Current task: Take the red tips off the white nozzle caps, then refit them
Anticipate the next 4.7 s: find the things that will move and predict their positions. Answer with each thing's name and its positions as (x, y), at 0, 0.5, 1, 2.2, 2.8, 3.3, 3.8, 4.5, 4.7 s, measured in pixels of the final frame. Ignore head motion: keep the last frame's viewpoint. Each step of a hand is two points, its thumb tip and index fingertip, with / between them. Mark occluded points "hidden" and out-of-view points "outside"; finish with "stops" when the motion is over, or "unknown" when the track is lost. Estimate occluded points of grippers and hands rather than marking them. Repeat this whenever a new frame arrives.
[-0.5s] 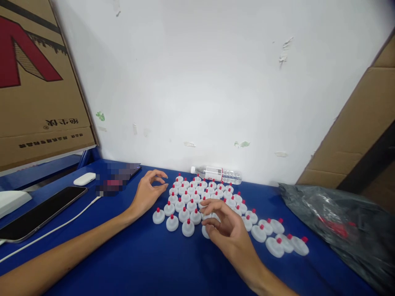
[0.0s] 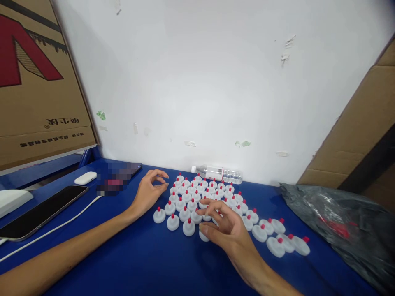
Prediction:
left hand: (169, 178)/(168, 173) (168, 180)/(166, 178) (167, 182)/(168, 180) (167, 181)/(169, 181) (165, 177)/(169, 179) (187, 232)/(204, 230) (193, 236)/(210, 234) (191, 238)/(203, 248) (189, 238)/(199, 248)
right hand: (201, 228)/(207, 220) (202, 227)/(209, 221) (203, 226)/(209, 225) (203, 224)/(207, 206) (204, 220)/(208, 202) (206, 241)/(212, 201) (205, 243)/(210, 204) (198, 243)/(205, 214) (198, 245)/(205, 214)

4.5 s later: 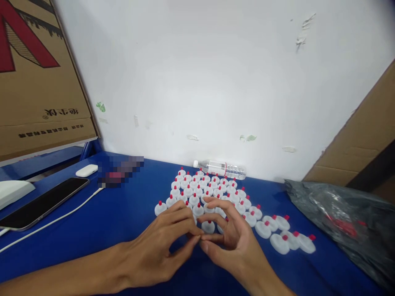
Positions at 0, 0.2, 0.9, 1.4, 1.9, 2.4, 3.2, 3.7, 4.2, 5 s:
left hand: (193, 234)/(205, 244) (191, 234)/(201, 244) (183, 217)/(187, 231) (194, 223)/(198, 228) (194, 214)/(201, 222) (193, 210)/(194, 220) (189, 220)/(184, 238) (198, 228)/(213, 233) (197, 234)/(200, 245) (190, 211)/(190, 221)
right hand: (201, 239)/(208, 209) (200, 242)/(208, 210) (209, 228)/(216, 202) (209, 228)/(215, 203) (206, 237)/(212, 209) (198, 254)/(202, 224) (211, 225)/(219, 206) (208, 229)/(215, 209) (204, 236)/(212, 218) (207, 227)/(214, 215)

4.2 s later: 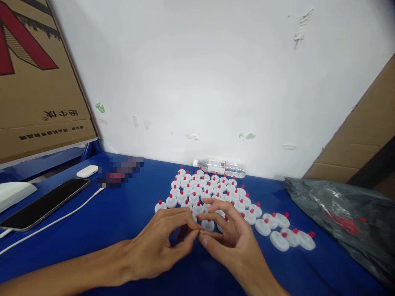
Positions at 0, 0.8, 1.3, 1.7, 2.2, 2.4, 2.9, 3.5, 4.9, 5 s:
white nozzle cap: (208, 224) (208, 224) (208, 224) (208, 224) (202, 230) (203, 236) (203, 233) (216, 239) (213, 244) (213, 244)
white nozzle cap: hidden hidden (223, 225) (223, 225) hidden hidden hidden hidden (224, 210) (225, 220)
small red tip: (209, 220) (209, 220) (209, 220) (209, 220) (199, 240) hidden hidden hidden hidden (198, 245)
small red tip: hidden hidden hidden hidden hidden hidden hidden hidden (225, 213) (213, 221)
left hand: (195, 233)/(198, 244) (188, 210)/(188, 220) (181, 209)/(179, 223) (186, 210)/(179, 225) (195, 244)/(189, 242) (191, 234)/(191, 244) (191, 228)/(186, 245) (191, 254)/(188, 259) (192, 243)/(203, 242) (190, 237)/(201, 236)
right hand: (201, 234)/(210, 216) (205, 225)/(212, 213) (231, 217)/(219, 215) (208, 224)/(208, 217) (207, 239)/(199, 234) (203, 241)/(194, 230) (214, 229)/(201, 221) (211, 238)/(212, 240) (226, 219)/(220, 204) (224, 226)/(216, 211)

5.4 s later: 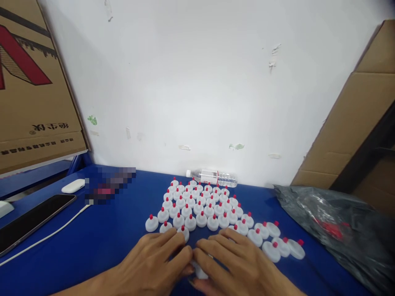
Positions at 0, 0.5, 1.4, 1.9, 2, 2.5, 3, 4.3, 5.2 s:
white nozzle cap: (200, 267) (224, 221) (214, 246) stops
white nozzle cap: (213, 223) (213, 223) (213, 223) (213, 223) (213, 223) (220, 223) (214, 239) (213, 227) (213, 226)
small red tip: (215, 216) (215, 216) (215, 216) (215, 216) (215, 216) (208, 223) (200, 231) (177, 248) hidden
left hand: (184, 259)/(187, 268) (184, 255)/(174, 267) (174, 268)/(177, 269) (174, 263)/(174, 271) (180, 261)/(178, 270) (180, 264)/(180, 266) (187, 250)/(183, 251) (181, 250)/(174, 260) (168, 258)/(172, 268)
right hand: (191, 275)/(193, 260) (222, 224)/(219, 223) (223, 222)/(220, 227) (216, 229)/(216, 235) (216, 230)/(215, 236) (216, 230)/(216, 224) (209, 246)/(202, 237) (216, 229)/(206, 226) (231, 212)/(226, 215)

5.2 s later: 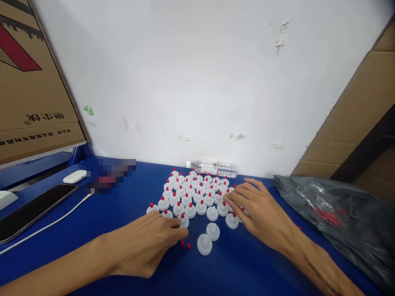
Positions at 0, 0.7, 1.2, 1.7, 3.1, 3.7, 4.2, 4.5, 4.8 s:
white nozzle cap: (232, 221) (232, 221) (231, 220) (231, 220) (214, 224) (225, 211) (232, 218) (229, 224) (229, 224)
small red tip: (235, 215) (235, 215) (235, 216) (234, 216) (204, 217) (186, 224) (173, 230) (176, 231) (175, 233)
left hand: (168, 243)/(172, 252) (166, 244)/(173, 250) (170, 243)/(174, 250) (168, 244)/(173, 251) (179, 234)/(186, 230) (170, 225)/(161, 245) (170, 236)/(169, 241) (172, 232)/(170, 239) (173, 233)/(166, 242)
right hand: (230, 201)/(225, 203) (228, 206)/(229, 212) (224, 220)/(226, 221) (224, 220)/(228, 222) (210, 232)/(209, 220) (221, 218)/(215, 210) (227, 212)/(234, 218) (226, 212)/(236, 220) (237, 196)/(241, 204)

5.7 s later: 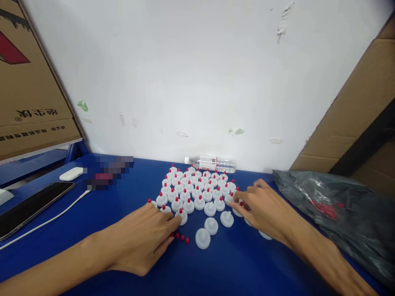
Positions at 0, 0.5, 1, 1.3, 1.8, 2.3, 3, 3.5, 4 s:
white nozzle cap: (238, 210) (238, 210) (234, 196) (233, 196) (232, 196) (231, 197) (229, 198) (203, 231) (196, 237)
small red tip: (173, 234) (173, 234) (176, 225) (178, 220) (181, 211) (178, 221) (174, 234) (174, 233) hidden
small red tip: hidden (241, 204) (240, 198) (224, 194) (220, 192) (220, 195) (219, 197) (190, 227) (188, 240)
left hand: (169, 236)/(171, 238) (168, 235)/(166, 239) (169, 232)/(171, 238) (168, 226)/(186, 224) (158, 219)/(185, 217) (169, 225)/(169, 235) (167, 231)/(169, 239) (188, 239)/(190, 225) (178, 234)/(175, 250)
right hand: (231, 201)/(239, 206) (235, 211)/(245, 213) (234, 200)/(237, 192) (231, 199)/(228, 189) (229, 200)/(226, 188) (228, 201)/(225, 191) (227, 203)/(223, 193) (200, 239)/(198, 218) (194, 240)/(191, 225)

